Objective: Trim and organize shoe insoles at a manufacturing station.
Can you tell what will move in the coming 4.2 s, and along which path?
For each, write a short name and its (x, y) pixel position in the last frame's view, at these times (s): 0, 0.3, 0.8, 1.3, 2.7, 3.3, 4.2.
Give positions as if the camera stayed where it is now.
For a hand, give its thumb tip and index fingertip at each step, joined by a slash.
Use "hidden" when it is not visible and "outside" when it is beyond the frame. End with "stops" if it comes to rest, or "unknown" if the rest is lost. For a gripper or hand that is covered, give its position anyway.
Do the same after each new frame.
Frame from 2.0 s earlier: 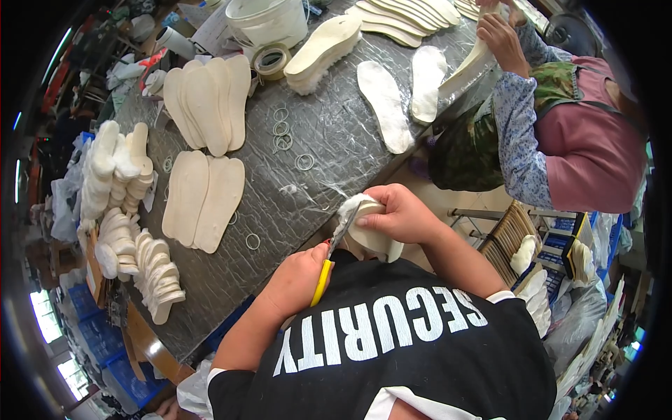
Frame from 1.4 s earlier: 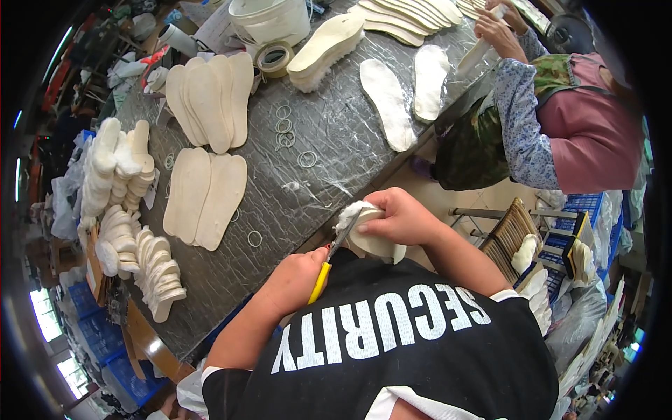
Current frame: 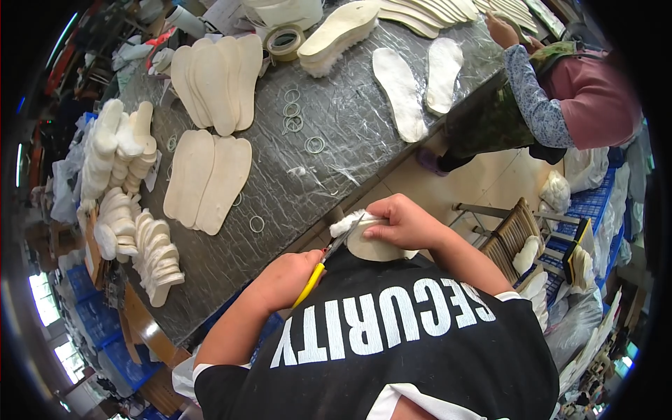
red and yellow scissors: (324, 258) (326, 256) (319, 260) (314, 263) (310, 260) (277, 228) (283, 226)
fleece-lined cream insole: (373, 239) (374, 241) (370, 240) (366, 243) (360, 244) (340, 224) (320, 209)
white fleece scrap: hidden hidden hidden hidden (336, 230) (308, 171) (310, 170)
left hand: (323, 273)/(318, 263) (323, 269)/(320, 254) (319, 273)/(315, 264) (306, 271)/(305, 270) (298, 266)/(296, 260) (283, 252)/(278, 236) (273, 238)/(267, 235)
right hand: (364, 237)/(380, 227) (363, 241)/(376, 230) (364, 238)/(369, 231) (362, 247)/(366, 233) (356, 251)/(376, 222) (345, 238)/(361, 212) (327, 225)/(348, 199)

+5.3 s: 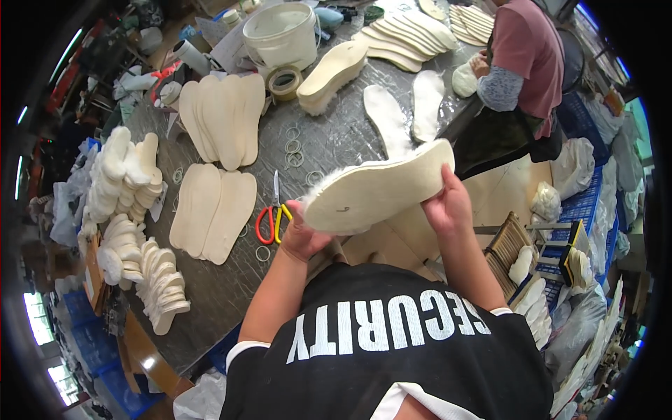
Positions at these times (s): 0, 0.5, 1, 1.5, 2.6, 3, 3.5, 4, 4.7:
fleece-lined cream insole: (378, 191) (375, 201) (346, 66) (338, 71) (331, 71) stops
white fleece insole: (387, 121) (387, 121) (387, 121) (387, 121) (387, 121) (387, 121) (387, 121) (387, 121) (373, 131)
left hand: (289, 202)/(340, 189) (351, 172)/(353, 160) (317, 102)/(317, 89) (314, 100)/(303, 80) (379, 220)/(376, 223) (370, 238)/(370, 244) (358, 242)/(353, 240) (382, 214)/(376, 212) (341, 174)/(341, 173)
right hand: (445, 166)/(430, 157) (413, 196)/(420, 168) (367, 63)/(361, 63) (352, 89)/(356, 87) (463, 143)/(459, 143) (427, 138)/(423, 139) (469, 76)/(474, 85) (447, 109)/(451, 108) (434, 139)/(433, 135)

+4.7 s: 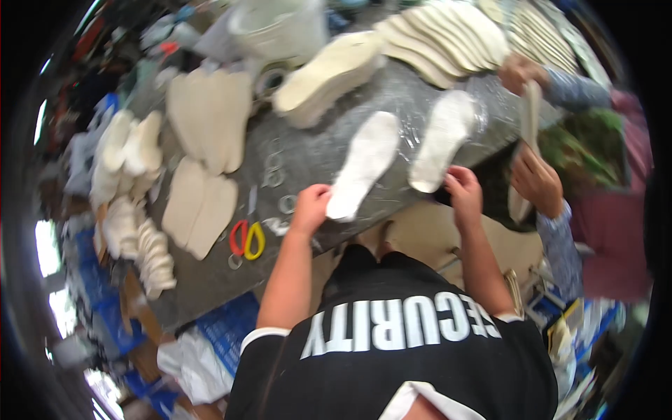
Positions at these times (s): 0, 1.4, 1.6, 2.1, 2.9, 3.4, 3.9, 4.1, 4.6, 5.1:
red and yellow scissors: (249, 227) (249, 227) (249, 227) (281, 195) (405, 112) stops
white fleece scrap: (276, 225) (276, 225) (276, 225) hidden hidden hidden (251, 218) (237, 203) stops
flat cream insole: (214, 215) (188, 219) (243, 207) (271, 198) (307, 212) (248, 240) (238, 225) (215, 214) (323, 227) (319, 216)
white fleece insole: (363, 165) (353, 187) (353, 187) (353, 187) (353, 187) (320, 202) (337, 210) (327, 220) (359, 203) (361, 209)
left hand: (329, 191)/(331, 188) (197, 236)/(202, 211) (250, 238)/(235, 213) (282, 209)/(277, 193) (308, 235)/(293, 199) (258, 255)/(263, 241) (241, 234)/(243, 222) (227, 232)/(229, 214) (312, 258)/(293, 225) (314, 252)/(291, 220)
right hand: (447, 177)/(448, 170) (333, 240)/(336, 239) (308, 251)/(312, 248) (280, 237)/(286, 205) (432, 136)/(420, 129) (368, 184)/(377, 164) (383, 205)/(382, 189) (370, 221)/(373, 200) (372, 213)/(377, 203) (374, 211)/(373, 206)

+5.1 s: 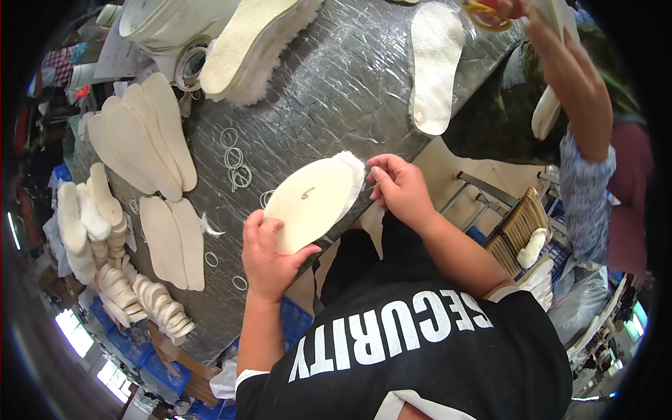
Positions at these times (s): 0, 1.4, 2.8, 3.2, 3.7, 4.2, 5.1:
flat cream insole: (307, 206) (306, 197) (210, 251) stops
flat cream insole: hidden hidden (158, 166) (249, 220) (300, 224) (316, 203) (317, 200)
left hand: (317, 249)/(276, 225) (268, 235)/(260, 220) (181, 221)/(170, 193) (272, 279)/(219, 229) (304, 276)/(272, 244) (309, 252)/(292, 211) (309, 246)/(294, 202)
right hand: (370, 174)/(366, 168) (363, 153)/(364, 143) (189, 122)/(191, 123) (260, 183)/(247, 154) (371, 192)/(363, 171) (363, 194)/(349, 175) (364, 195)/(348, 175)

